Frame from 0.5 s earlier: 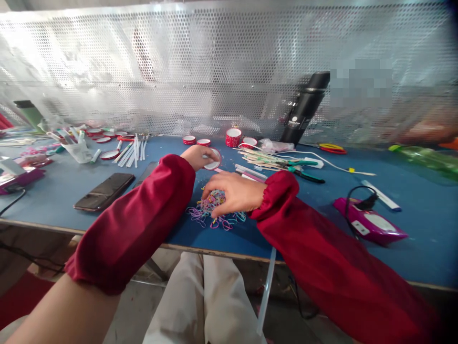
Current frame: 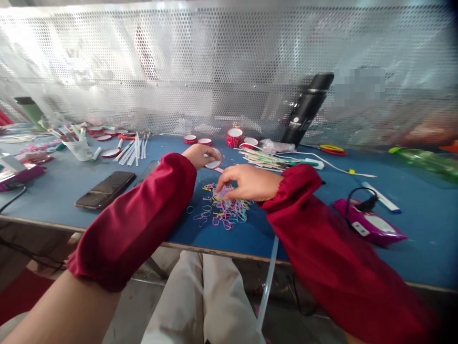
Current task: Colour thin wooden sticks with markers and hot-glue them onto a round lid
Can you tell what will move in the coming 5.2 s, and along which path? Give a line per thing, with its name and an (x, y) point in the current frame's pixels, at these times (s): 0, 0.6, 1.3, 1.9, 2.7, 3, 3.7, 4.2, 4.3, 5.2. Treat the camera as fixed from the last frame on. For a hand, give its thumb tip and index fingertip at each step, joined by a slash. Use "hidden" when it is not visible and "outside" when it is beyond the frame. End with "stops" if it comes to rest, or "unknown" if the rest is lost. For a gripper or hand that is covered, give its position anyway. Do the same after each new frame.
right hand: (225, 198)/(219, 192) (221, 194)/(216, 184) (213, 195)/(206, 193) (221, 202)/(212, 195) (231, 194)/(226, 193) (233, 228)/(220, 216) (231, 188)/(224, 191) (228, 200)/(223, 202) (229, 202)/(223, 204) (222, 182)/(225, 183)

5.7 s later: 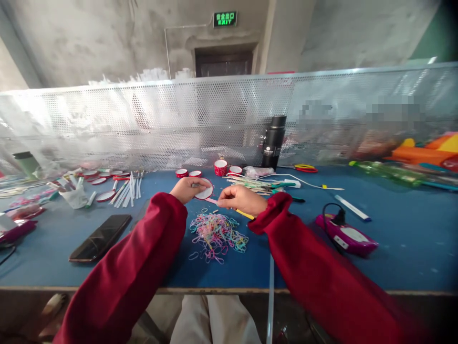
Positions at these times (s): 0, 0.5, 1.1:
round white lid with red rim: (204, 190) (208, 197) (209, 203)
left hand: (208, 189)/(211, 187) (214, 193)/(215, 194) (212, 209)/(212, 205)
right hand: (216, 204)/(219, 206) (215, 205)/(215, 205) (218, 193)/(219, 198)

